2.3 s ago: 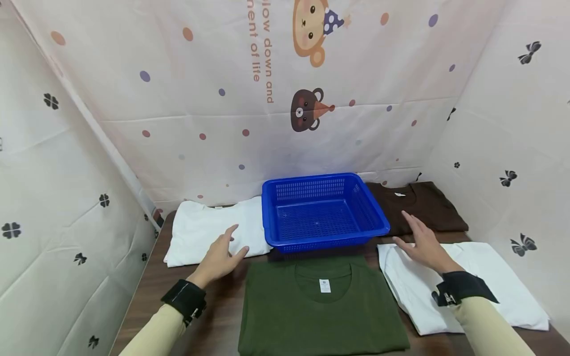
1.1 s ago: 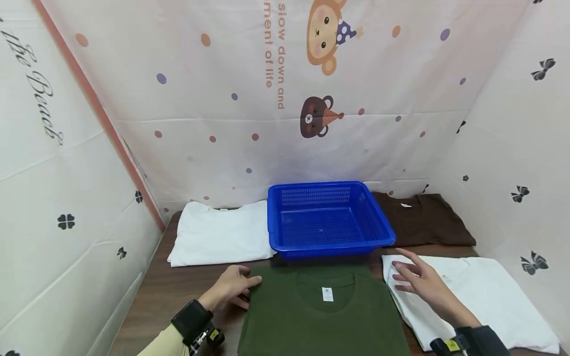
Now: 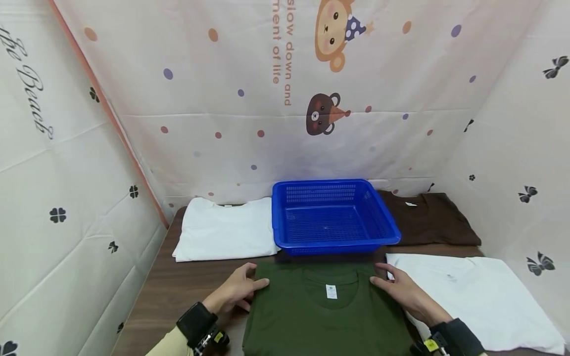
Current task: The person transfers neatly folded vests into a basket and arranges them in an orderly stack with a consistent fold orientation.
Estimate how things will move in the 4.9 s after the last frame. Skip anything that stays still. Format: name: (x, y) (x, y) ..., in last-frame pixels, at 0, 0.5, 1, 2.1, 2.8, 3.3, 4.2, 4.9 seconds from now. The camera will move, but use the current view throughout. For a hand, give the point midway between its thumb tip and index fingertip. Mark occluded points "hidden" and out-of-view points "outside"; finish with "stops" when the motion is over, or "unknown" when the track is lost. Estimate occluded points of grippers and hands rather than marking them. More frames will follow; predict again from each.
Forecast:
folded olive green shirt: (329, 312) (325, 312) (323, 313) (328, 296) (350, 266) (351, 229) (343, 205) (339, 207)
left hand: (264, 277) (272, 284) (277, 286) (311, 257) (306, 208) (294, 191) (285, 189) (282, 197)
right hand: (376, 273) (368, 282) (366, 285) (384, 301) (417, 272) (420, 217) (390, 171) (377, 169)

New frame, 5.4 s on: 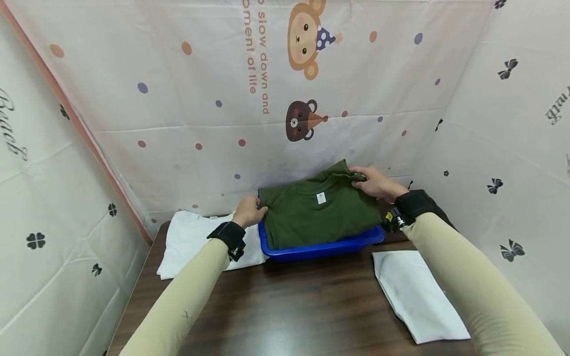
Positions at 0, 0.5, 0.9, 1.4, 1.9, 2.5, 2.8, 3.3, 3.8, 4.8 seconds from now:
folded olive green shirt: (320, 213) (319, 216) (319, 219) (319, 220) stops
left hand: (262, 211) (265, 218) (267, 219) (268, 216) (268, 215) (266, 217) (265, 216) (264, 217) (262, 213) (231, 235)
right hand: (352, 176) (347, 181) (349, 188) (353, 193) (353, 193) (352, 194) (355, 193) (357, 189) (380, 192) (459, 237)

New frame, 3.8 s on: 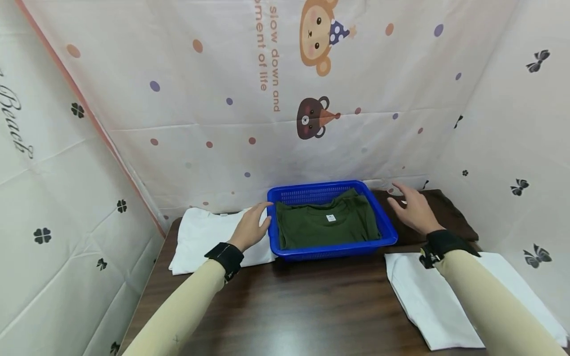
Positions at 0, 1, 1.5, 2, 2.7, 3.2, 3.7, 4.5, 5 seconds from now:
folded white shirt: (444, 298) (444, 298) (444, 298) (444, 298) (447, 284) (437, 284) (415, 283) (362, 288) (337, 298)
left hand: (272, 211) (241, 234) (239, 242) (238, 243) (239, 247) (240, 249) (244, 256) (258, 283) (260, 297)
right hand: (395, 192) (479, 240) (489, 250) (490, 255) (495, 265) (491, 269) (469, 268) (414, 265) (387, 271)

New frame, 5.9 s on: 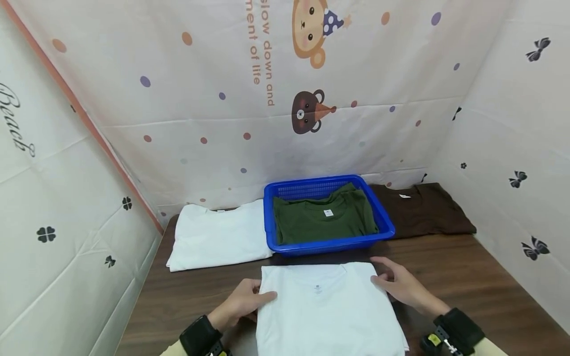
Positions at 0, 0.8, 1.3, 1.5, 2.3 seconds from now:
folded white shirt: (328, 311) (315, 307) (310, 307) (311, 307) (322, 303)
left hand: (277, 297) (266, 275) (263, 279) (266, 279) (309, 264)
right hand: (374, 272) (363, 273) (349, 280) (347, 283) (362, 297)

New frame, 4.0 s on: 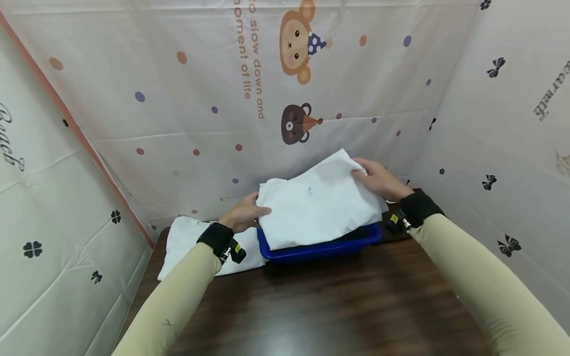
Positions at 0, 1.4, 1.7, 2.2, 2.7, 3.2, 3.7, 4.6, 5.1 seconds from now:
folded white shirt: (319, 206) (315, 213) (315, 214) (314, 216) (313, 219) stops
left hand: (269, 202) (272, 214) (271, 215) (271, 221) (272, 226) (271, 225) (272, 224) (258, 219) (241, 239)
right hand: (351, 167) (344, 176) (340, 177) (339, 178) (341, 181) (346, 189) (354, 191) (375, 196) (380, 210)

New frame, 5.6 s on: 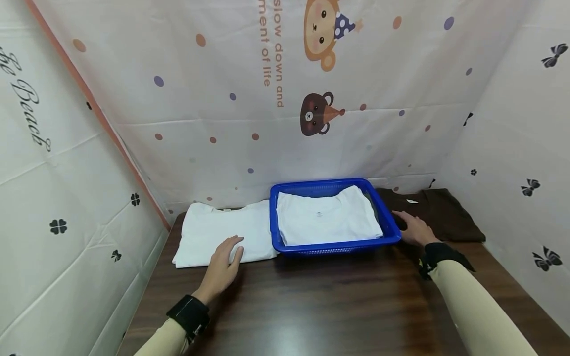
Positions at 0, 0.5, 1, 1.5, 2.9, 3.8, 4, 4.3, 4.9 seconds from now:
folded dark brown shirt: (431, 215) (432, 216) (434, 222) (440, 239) (446, 282) (442, 291) (439, 291) (426, 293) (390, 298)
left hand: (243, 245) (241, 250) (243, 251) (245, 253) (246, 254) (238, 254) (236, 255) stops
right hand: (397, 223) (397, 230) (400, 238) (404, 254) (412, 314) (468, 257) (467, 258) (465, 258) (436, 265)

